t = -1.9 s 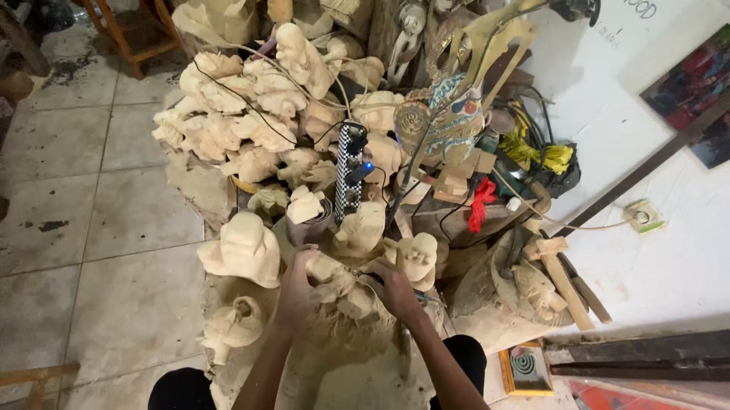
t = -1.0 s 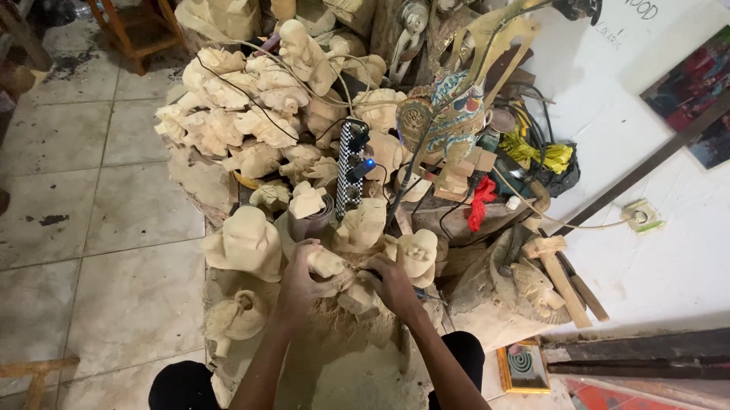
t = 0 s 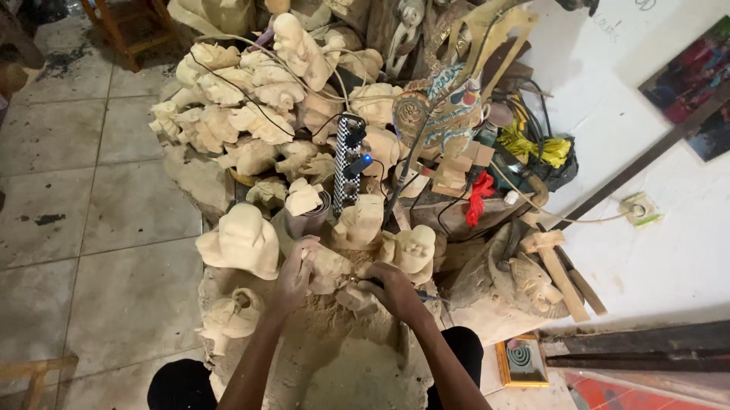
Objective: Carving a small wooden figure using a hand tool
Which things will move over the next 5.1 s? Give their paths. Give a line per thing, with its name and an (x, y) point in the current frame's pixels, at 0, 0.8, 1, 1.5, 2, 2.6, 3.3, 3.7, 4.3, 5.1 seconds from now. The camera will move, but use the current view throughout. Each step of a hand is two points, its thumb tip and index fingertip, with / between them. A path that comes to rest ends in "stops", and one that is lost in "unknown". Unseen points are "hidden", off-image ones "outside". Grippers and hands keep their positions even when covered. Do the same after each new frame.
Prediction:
black corded rotary carving tool: (394, 288) (392, 294) (382, 296) (376, 293) (376, 296) (372, 298) (372, 300) (370, 305) (370, 316) (377, 315)
left hand: (314, 253)/(319, 243) (310, 262)/(311, 251) (310, 269)/(304, 254) (330, 278)/(331, 252) (321, 275)/(318, 249) (327, 271)/(319, 250) (325, 270)/(319, 249) (327, 269)/(319, 250) (321, 277)/(315, 257) (338, 311)/(326, 265)
right hand: (357, 284)/(361, 280) (355, 278)/(363, 278) (355, 279)/(364, 280) (350, 271)/(352, 270) (350, 273)/(351, 273) (345, 284)/(350, 284) (347, 287)/(352, 287) (340, 293)/(345, 294) (343, 305)/(342, 295) (344, 306)/(348, 303)

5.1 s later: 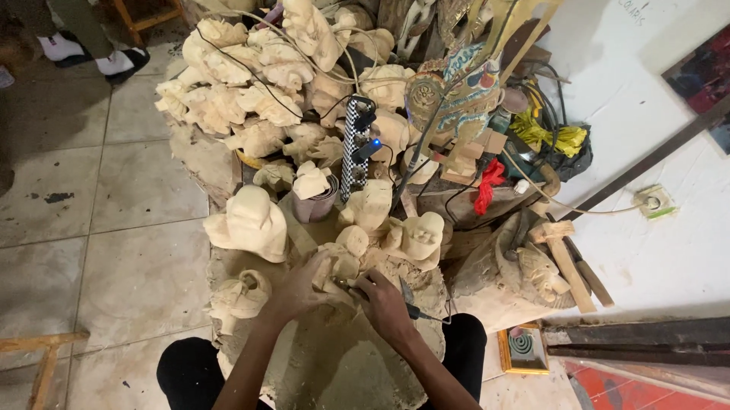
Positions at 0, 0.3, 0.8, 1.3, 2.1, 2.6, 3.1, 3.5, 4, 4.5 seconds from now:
right hand: (350, 291)/(354, 289) (355, 296)/(360, 295) (362, 297)/(364, 295) (355, 298)/(360, 303) (347, 298)/(350, 302) (349, 295)/(348, 295) (348, 288)/(354, 290) (357, 290)/(361, 290) (363, 294)/(366, 297) (351, 301)/(357, 303)

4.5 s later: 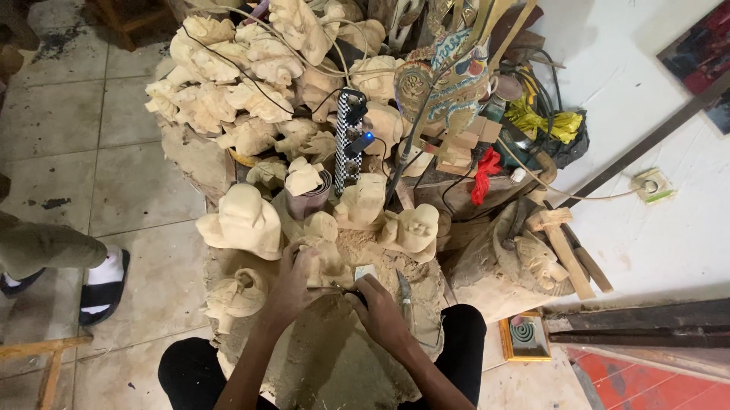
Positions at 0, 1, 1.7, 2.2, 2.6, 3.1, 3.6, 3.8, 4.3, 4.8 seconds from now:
black corded rotary carving tool: (372, 306) (368, 302) (367, 301) (382, 287) (379, 295) (380, 290) (363, 301) (379, 286) (361, 299) (385, 282)
left hand: (337, 288)/(318, 252) (338, 283)/(312, 255) (339, 282)/(311, 257) (312, 291)/(302, 255) (325, 286)/(322, 248) (335, 286)/(323, 249) (335, 291)/(323, 247) (333, 286)/(322, 248) (337, 279)/(321, 246) (330, 290)/(316, 253)
right hand: (345, 295)/(352, 297) (347, 289)/(350, 289) (346, 290)/(348, 292) (366, 276)/(371, 281) (358, 284)/(363, 287) (362, 282)/(363, 282) (342, 290)/(344, 290) (359, 281)/(360, 279) (338, 290)/(341, 291) (363, 270)/(366, 270)

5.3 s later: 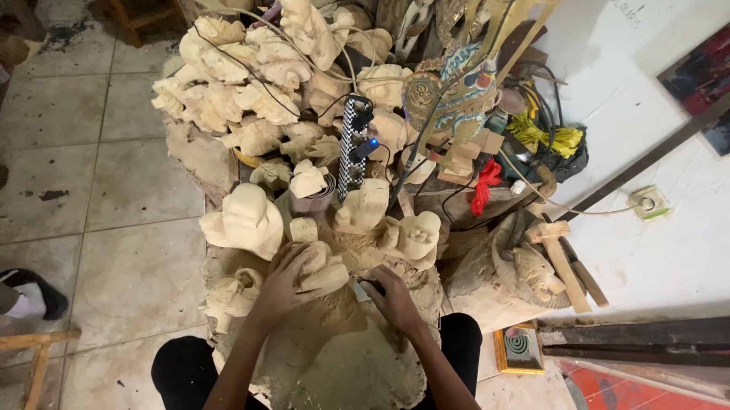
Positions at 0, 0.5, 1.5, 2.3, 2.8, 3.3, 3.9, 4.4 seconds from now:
left hand: (326, 295)/(315, 252) (331, 300)/(318, 251) (326, 298)/(317, 259) (334, 302)/(330, 256) stops
right hand: (362, 281)/(367, 283) (360, 284)/(364, 286) (354, 274)/(363, 272) (350, 283)/(359, 283) (347, 285)/(357, 284) (342, 285)/(348, 281) (337, 288)/(343, 285) (338, 290)/(345, 287)

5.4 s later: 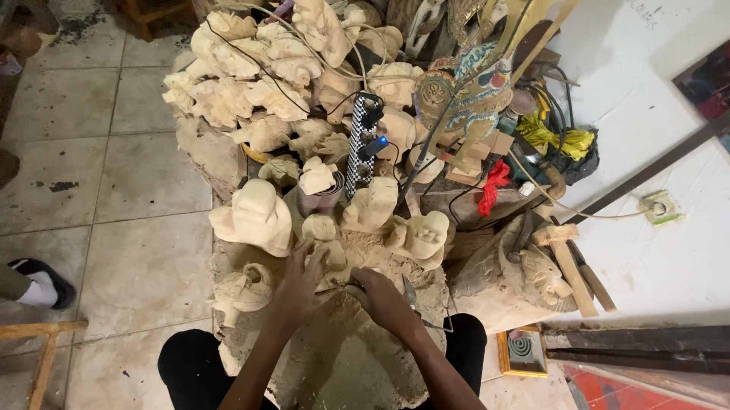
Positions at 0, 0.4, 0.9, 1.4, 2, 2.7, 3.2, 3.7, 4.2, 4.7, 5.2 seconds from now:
black corded rotary carving tool: (375, 297) (375, 302) (371, 306) (383, 301) (376, 300) (391, 293) (391, 294) (404, 288) (393, 287) (388, 291) (385, 290)
right hand: (343, 291)/(353, 293) (346, 292)/(355, 301) (346, 294)/(352, 302) (362, 289)/(367, 295) (354, 291)/(360, 299) (372, 282)/(378, 284) (368, 288)/(374, 290) (382, 272)/(381, 279) (369, 277)/(375, 275) (364, 287)/(371, 285) (367, 283)/(368, 286)

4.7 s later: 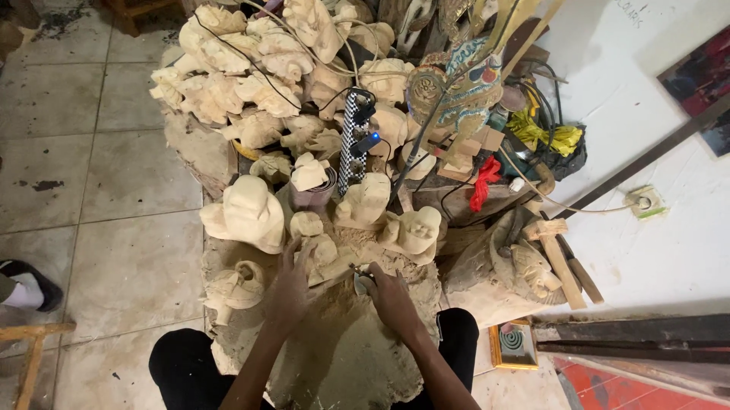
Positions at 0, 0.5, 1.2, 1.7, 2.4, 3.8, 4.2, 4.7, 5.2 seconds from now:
black corded rotary carving tool: (382, 286) (379, 285) (384, 283) (385, 281) (384, 281) (395, 275) (391, 277) stops
left hand: (334, 285)/(317, 242) (339, 282)/(316, 240) (344, 287)/(320, 243) (338, 289)/(319, 245) (340, 286)/(320, 242) (341, 280)/(332, 239) stops
right hand: (358, 282)/(365, 280) (361, 278)/(362, 281) (359, 278)/(366, 272) (364, 275)/(369, 269) (361, 275)/(364, 270) (370, 272)/(367, 264) (367, 278)/(364, 268) stops

